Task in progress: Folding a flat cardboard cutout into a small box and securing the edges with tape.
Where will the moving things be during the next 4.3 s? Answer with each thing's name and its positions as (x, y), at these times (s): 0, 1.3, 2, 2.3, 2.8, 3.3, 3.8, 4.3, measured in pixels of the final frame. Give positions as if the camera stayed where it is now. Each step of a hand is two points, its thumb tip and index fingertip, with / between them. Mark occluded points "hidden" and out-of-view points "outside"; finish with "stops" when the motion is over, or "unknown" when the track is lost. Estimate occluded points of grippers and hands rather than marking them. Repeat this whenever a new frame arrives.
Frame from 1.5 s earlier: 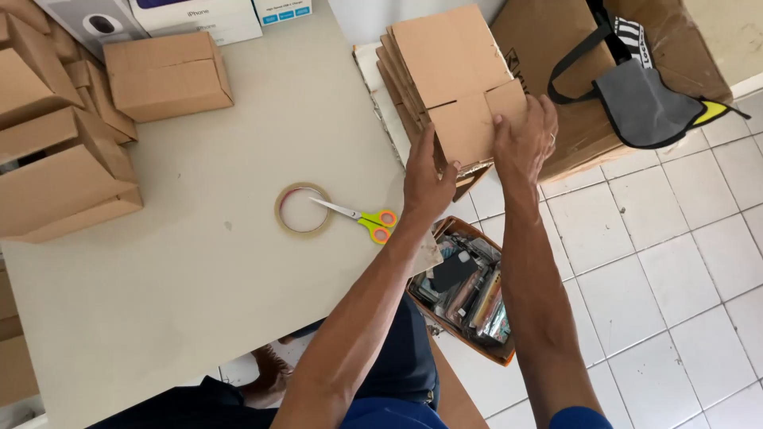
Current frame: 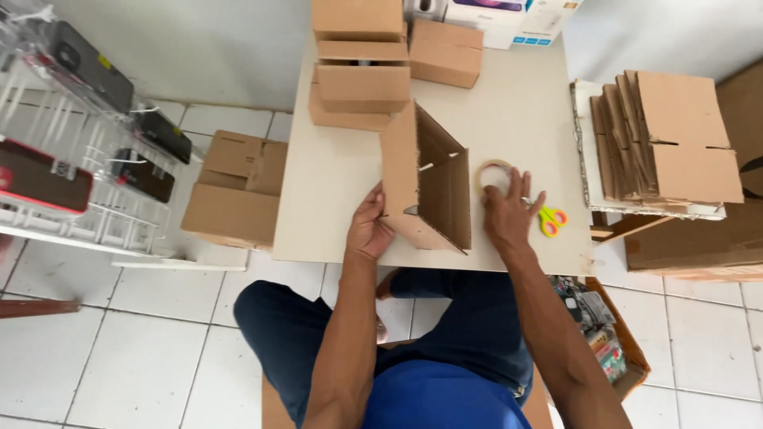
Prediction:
small brown cardboard box: (426, 179) (425, 228) (416, 226) (446, 221) (462, 209) (453, 231) (458, 219) (447, 219)
left hand: (384, 194)/(388, 178) (402, 220)/(406, 204) (401, 223)/(409, 209) (406, 220)/(405, 204) (415, 224)/(407, 210) (362, 208)/(420, 200) (398, 235)/(405, 202) (361, 203)/(395, 210)
right hand: (484, 201)/(486, 190) (453, 226)/(415, 210) (458, 215)/(458, 201) (522, 208)/(470, 194) (543, 233)/(538, 219) (502, 234)/(520, 229) (514, 259)/(503, 259) (495, 254)/(478, 258)

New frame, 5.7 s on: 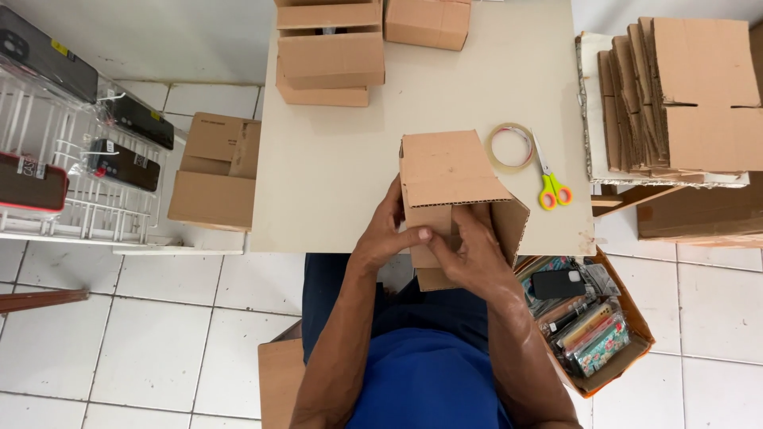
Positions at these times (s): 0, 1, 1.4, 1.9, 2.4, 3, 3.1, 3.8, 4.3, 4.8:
small brown cardboard box: (453, 203) (421, 217) (434, 217) (431, 214) (450, 208) (443, 200) (445, 199) (429, 200) (452, 171) (452, 187)
left hand: (437, 238)/(411, 162) (407, 221)/(417, 186) (420, 222)/(430, 187) (432, 202)/(424, 186) (474, 243)/(414, 164) (457, 257)/(398, 155) (457, 238)/(402, 151) (429, 155)/(383, 130) (334, 157)/(376, 150) (402, 172)/(410, 176)
right hand: (427, 234)/(431, 224) (455, 257)/(499, 184) (452, 269)/(459, 180) (468, 231)/(462, 179) (459, 235)/(462, 178) (451, 215)/(465, 173) (447, 216)/(465, 174) (422, 253)/(462, 167) (514, 158)/(499, 133) (513, 137)/(490, 133)

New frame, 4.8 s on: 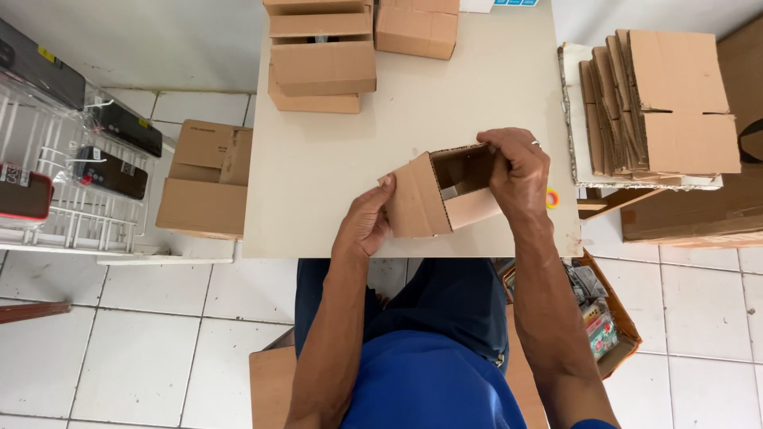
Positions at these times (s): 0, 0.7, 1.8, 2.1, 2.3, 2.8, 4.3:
small brown cardboard box: (441, 191) (410, 177) (413, 177) (415, 190) (419, 177) (429, 162) (403, 206)
left hand: (392, 177)/(399, 181) (376, 200)/(378, 169) (391, 206)/(420, 184) (382, 210)/(392, 174) (396, 200)/(396, 160) (437, 216)/(390, 159) (359, 189)/(338, 156)
right hand: (498, 143)/(476, 138) (475, 183)/(445, 174) (422, 222)/(432, 169) (441, 221)/(429, 191) (433, 214)/(431, 177) (400, 222)/(404, 190) (433, 224)/(449, 180)

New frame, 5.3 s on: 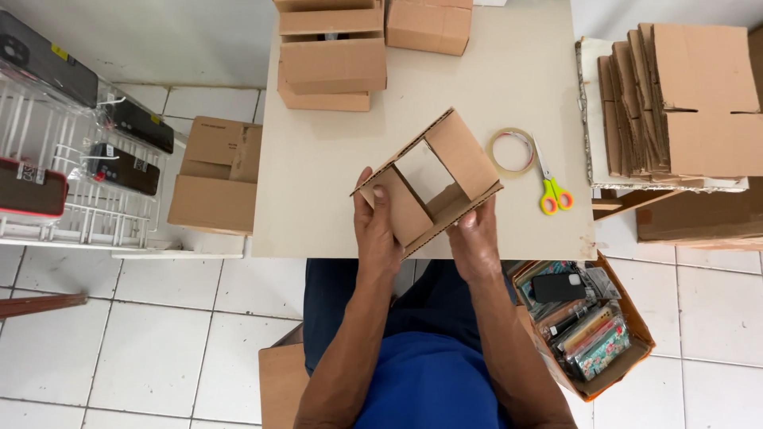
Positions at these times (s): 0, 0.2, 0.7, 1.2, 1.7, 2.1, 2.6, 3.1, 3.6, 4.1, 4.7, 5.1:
small brown cardboard box: (428, 182) (435, 183) (464, 198) (443, 206) (435, 198) (419, 173) (415, 174) (413, 158) stops
left hand: (378, 183)/(369, 168) (394, 192)/(377, 174) (392, 197)/(414, 189) (436, 217)/(415, 182) (434, 225)/(408, 179) (424, 194)/(383, 159) (419, 198)/(418, 171) (442, 208)/(426, 164) (417, 164)/(419, 156) (426, 176)/(400, 145) (422, 192)/(418, 161) (422, 191)/(420, 161)
right hand: (470, 210)/(481, 161) (454, 194)/(466, 166) (486, 188)/(482, 178) (463, 185)/(467, 173) (461, 158)/(455, 158) (413, 175)/(443, 151) (438, 182)/(451, 157) (432, 163)/(444, 155) (432, 194)/(443, 174) (466, 157)/(458, 149) (435, 179)/(458, 154) (429, 182)/(453, 155)

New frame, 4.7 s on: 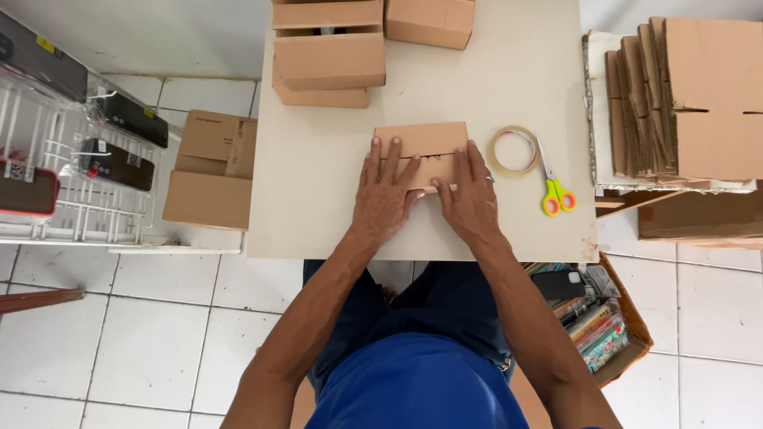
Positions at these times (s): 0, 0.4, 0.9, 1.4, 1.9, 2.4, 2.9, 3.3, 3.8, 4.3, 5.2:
roll of clear tape: (514, 151) (514, 151) (514, 151) (514, 151) (512, 153) (516, 177) (495, 230) (461, 249) (457, 260) (453, 263) (457, 310)
left hand: (423, 190)/(419, 158) (423, 190)/(421, 157) (424, 190)/(424, 159) (421, 189)/(421, 161) (419, 189)/(422, 152) (448, 215)/(444, 182) (441, 219)/(456, 184) (490, 282)/(471, 198) (479, 291)/(472, 214) (470, 298)/(467, 230) (439, 279)/(467, 270)
right hand: (437, 177)/(461, 150) (430, 180)/(456, 151) (433, 188)/(446, 149) (428, 200)/(446, 145) (495, 185)/(503, 164) (517, 205)/(518, 194) (513, 263)/(505, 253) (476, 279)/(467, 279) (471, 240)/(467, 233) (476, 222)/(469, 225) (475, 275)/(466, 273)

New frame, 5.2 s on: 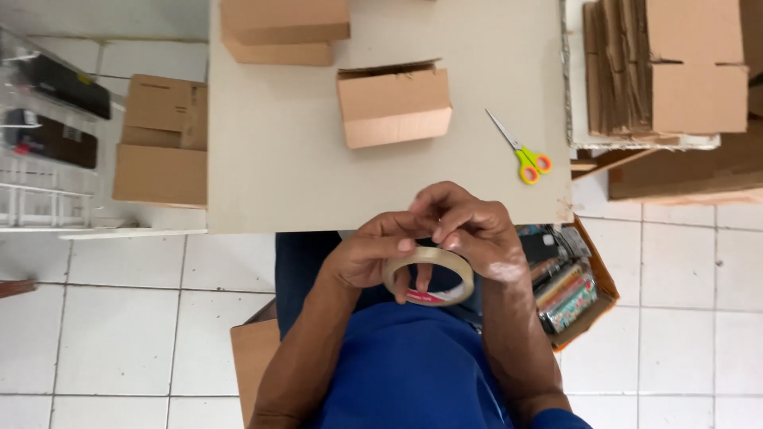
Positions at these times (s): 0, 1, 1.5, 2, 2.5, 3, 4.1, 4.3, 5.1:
roll of clear tape: (428, 275) (418, 242) (430, 244) (419, 247) (417, 252) (412, 254) (395, 246) (392, 255) (389, 270)
yellow-handled scissors: (521, 151) (521, 151) (521, 151) (521, 151) (521, 151) (521, 153) (500, 212) (510, 222) (494, 235)
left hand: (410, 246)/(439, 235) (422, 220)/(419, 176) (443, 265)/(440, 189) (448, 256)/(436, 197) (442, 263)/(444, 214) (434, 254)/(432, 209) (427, 248)/(422, 193) (426, 258)/(425, 198) (423, 273)/(428, 214)
right hand: (446, 238)/(437, 237) (426, 224)/(426, 211) (436, 208)/(429, 214) (441, 198)/(438, 202) (435, 204)/(432, 202) (518, 165)/(532, 152) (516, 239)/(496, 211) (536, 252)/(502, 216) (527, 268)/(497, 246)

